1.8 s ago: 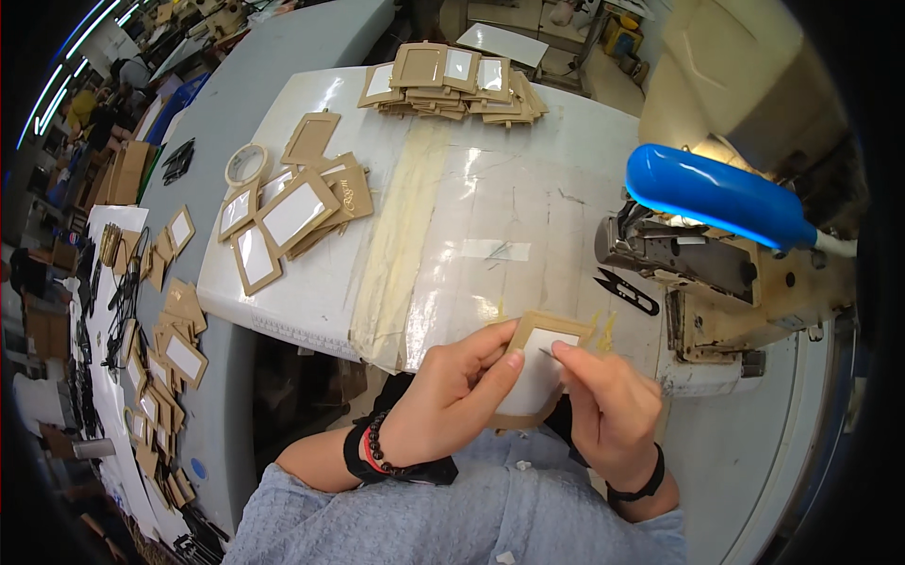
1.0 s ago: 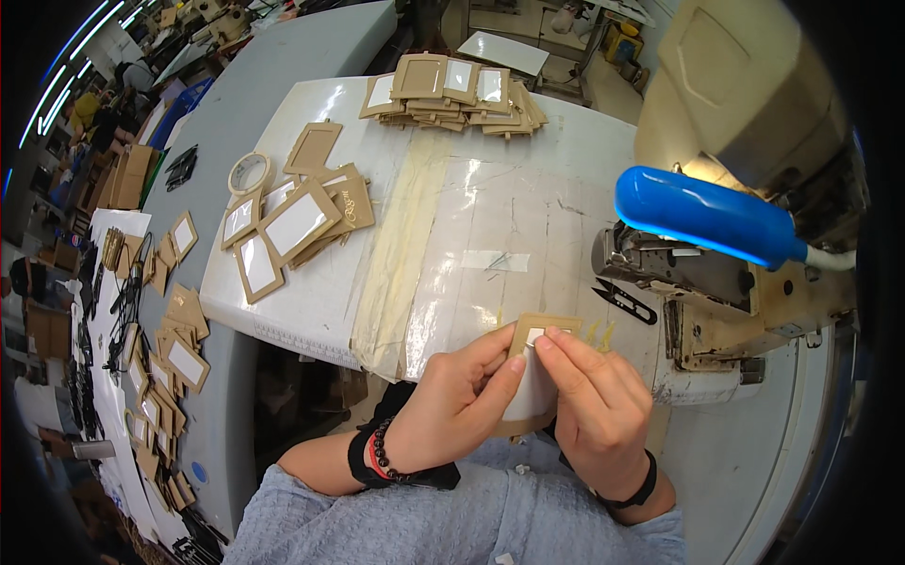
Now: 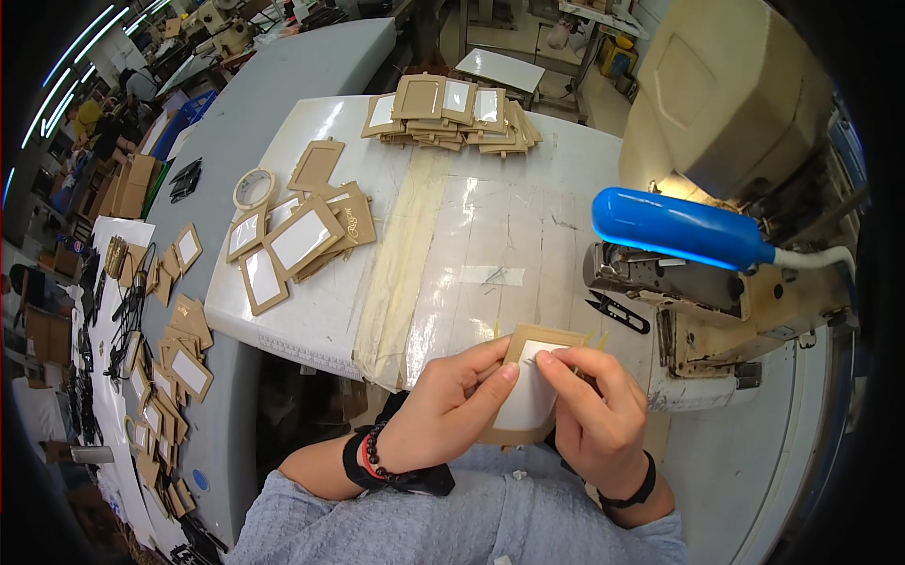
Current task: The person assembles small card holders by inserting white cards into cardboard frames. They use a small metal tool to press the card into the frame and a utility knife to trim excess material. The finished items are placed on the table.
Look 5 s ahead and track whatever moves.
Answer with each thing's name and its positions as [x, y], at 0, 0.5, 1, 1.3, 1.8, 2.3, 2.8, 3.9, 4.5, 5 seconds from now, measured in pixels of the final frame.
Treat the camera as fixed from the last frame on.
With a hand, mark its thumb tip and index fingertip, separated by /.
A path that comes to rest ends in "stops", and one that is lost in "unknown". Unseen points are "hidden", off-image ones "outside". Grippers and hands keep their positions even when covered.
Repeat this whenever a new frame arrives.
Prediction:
tan card holder with white card: [530, 386] [531, 389] [531, 389] [529, 402] [527, 412] [534, 413] stops
small metal awl with wooden handle: [533, 360] [530, 359] [530, 357] [520, 380] [515, 392] [536, 382] [530, 386] [526, 384] [538, 383] [535, 378]
left hand: [515, 372]/[534, 340] [514, 376]/[532, 342] [516, 377]/[533, 342] [507, 355]/[523, 377] [508, 357]/[515, 392] [513, 348]/[525, 382] [508, 344]/[526, 375] [507, 355]/[523, 376] stops
right hand: [565, 389]/[548, 356] [562, 388]/[544, 356] [558, 387]/[545, 356] [524, 391]/[535, 374] [521, 402]/[536, 389] [543, 393]/[557, 377] [542, 399]/[555, 381] [539, 393]/[547, 381] [549, 392]/[561, 377] [550, 391]/[560, 373]

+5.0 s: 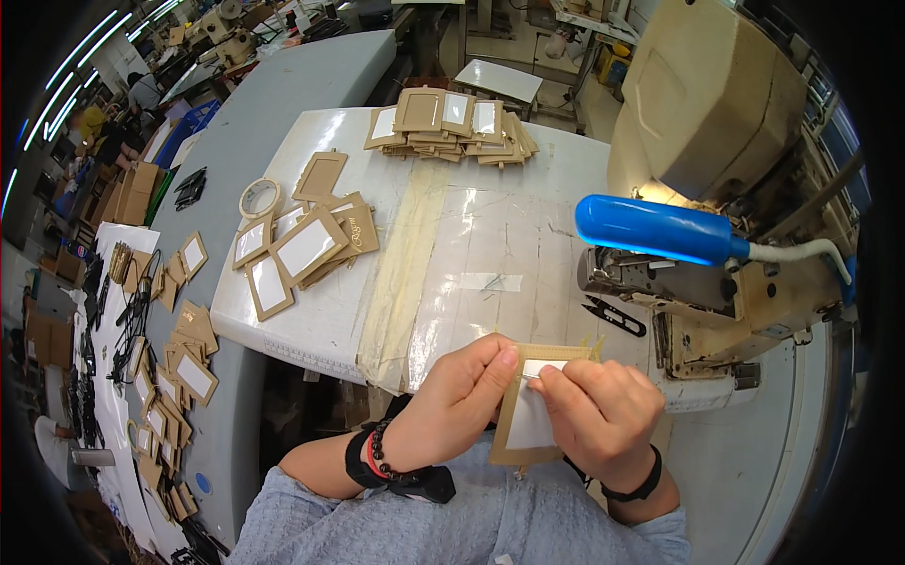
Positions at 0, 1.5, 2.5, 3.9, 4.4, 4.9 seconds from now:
tan card holder with white card: [533, 405] [534, 401] [533, 406] [482, 396] [498, 382] [515, 381]
black thread snips: [615, 316] [615, 316] [615, 316] [597, 314] [597, 364] [565, 366]
small metal awl with wooden handle: [532, 377] [533, 380] [525, 385] hidden [640, 326] [640, 326]
left hand: [509, 357]/[523, 378] [508, 354]/[524, 374] [508, 357]/[526, 378] [485, 378]/[490, 366] [499, 373]/[503, 350] [517, 373]/[514, 351]
right hand: [547, 389]/[555, 371] [539, 391]/[554, 377] [536, 392]/[546, 380] [609, 327]/[615, 311] [598, 375]/[610, 363] [546, 378]/[584, 367]

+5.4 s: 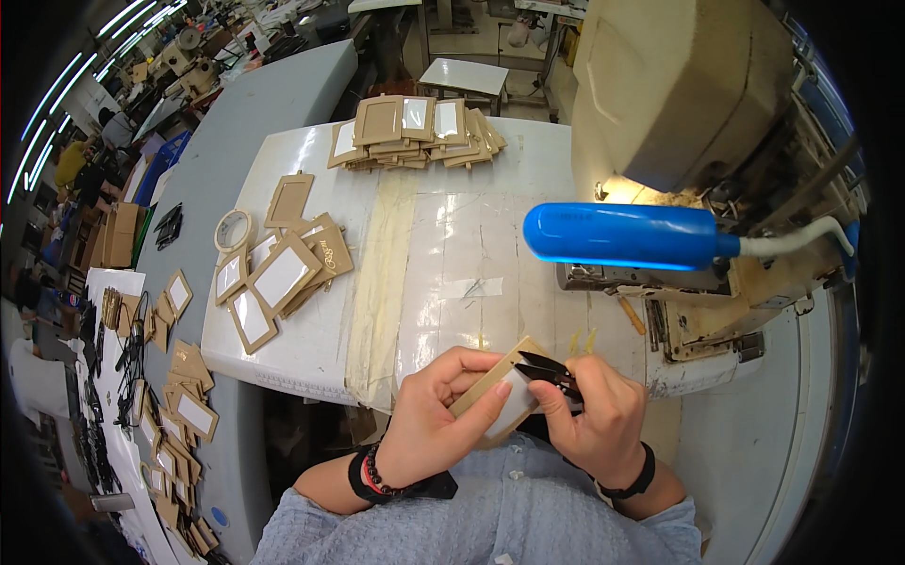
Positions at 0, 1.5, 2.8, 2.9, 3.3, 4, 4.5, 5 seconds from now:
tan card holder with white card: [503, 393] [508, 388] hidden hidden [511, 383] [518, 393] [520, 406] [520, 430]
black thread snips: [550, 373] [547, 374] [548, 375] [548, 375] [547, 372] [563, 376] [632, 346] [533, 404]
right hand: [531, 386]/[569, 386] [529, 383]/[567, 380] [530, 381]/[564, 376] [530, 381]/[563, 376] [529, 380]/[563, 379] [552, 367]/[548, 351] [583, 354]/[592, 351] [551, 379]/[555, 367]

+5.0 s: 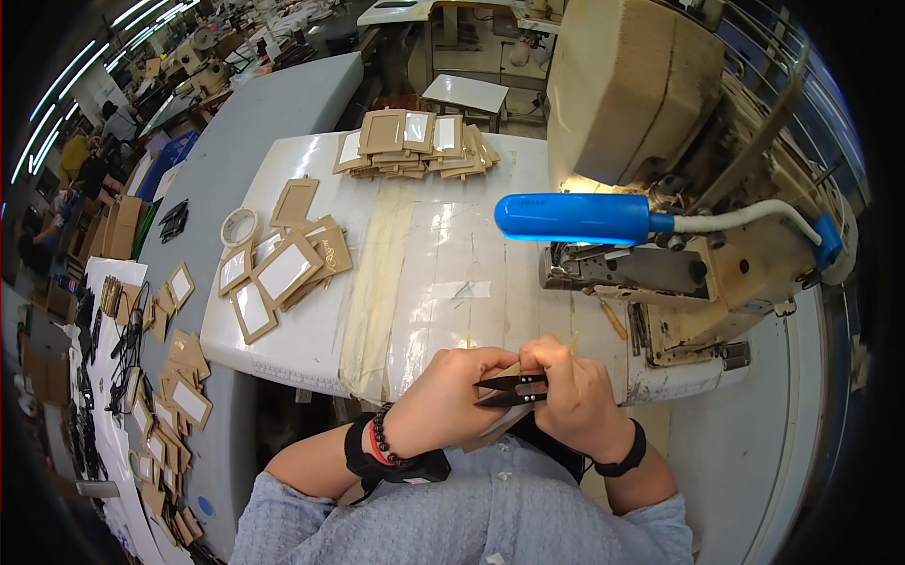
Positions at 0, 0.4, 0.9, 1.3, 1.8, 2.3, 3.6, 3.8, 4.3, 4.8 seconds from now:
tan card holder with white card: [502, 420] [501, 413] [508, 403] [492, 412] [488, 426] [490, 431] [417, 391] [411, 388] [424, 384] [433, 378]
black thread snips: [513, 390] [614, 342] [567, 364] [570, 345] [549, 354] [552, 354] [584, 306] stops
left hand: [509, 398]/[518, 367] [507, 406]/[514, 386] [505, 398]/[511, 373] [492, 396]/[504, 381] [496, 387]/[496, 399] [487, 360]/[501, 398] [414, 362]/[425, 372] [414, 361]/[424, 367] [424, 365]/[434, 360] [435, 361]/[443, 352]
right hand: [532, 372]/[534, 358] [576, 339]/[582, 333] [536, 371]/[546, 361] [541, 356]/[533, 373] [517, 372]/[521, 397] [523, 373]/[526, 398] [503, 317]/[502, 297] [481, 298]/[481, 290] [490, 296]/[488, 290] [473, 298]/[463, 286]

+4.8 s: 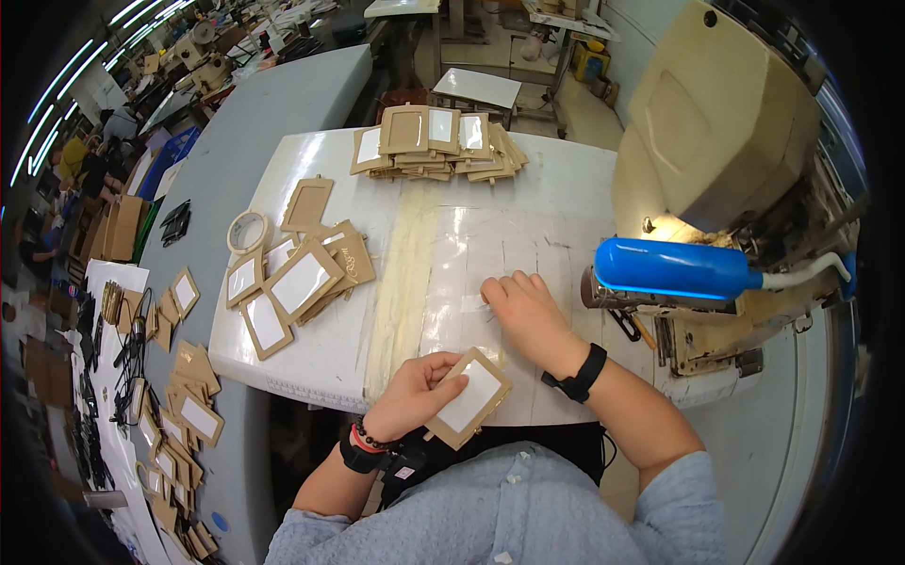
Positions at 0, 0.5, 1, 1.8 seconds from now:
tan card holder with white card: [467, 397] [443, 364] [443, 364] hidden
sewing needle with thread: [485, 301] [542, 342] [567, 402] [540, 434]
left hand: [467, 378]/[473, 366] [512, 347]/[533, 341] [553, 384]/[558, 397] [541, 388]/[551, 403]
right hand: [503, 309]/[493, 297] [553, 343]/[545, 336] [651, 327]/[640, 334] [739, 317]/[740, 322]

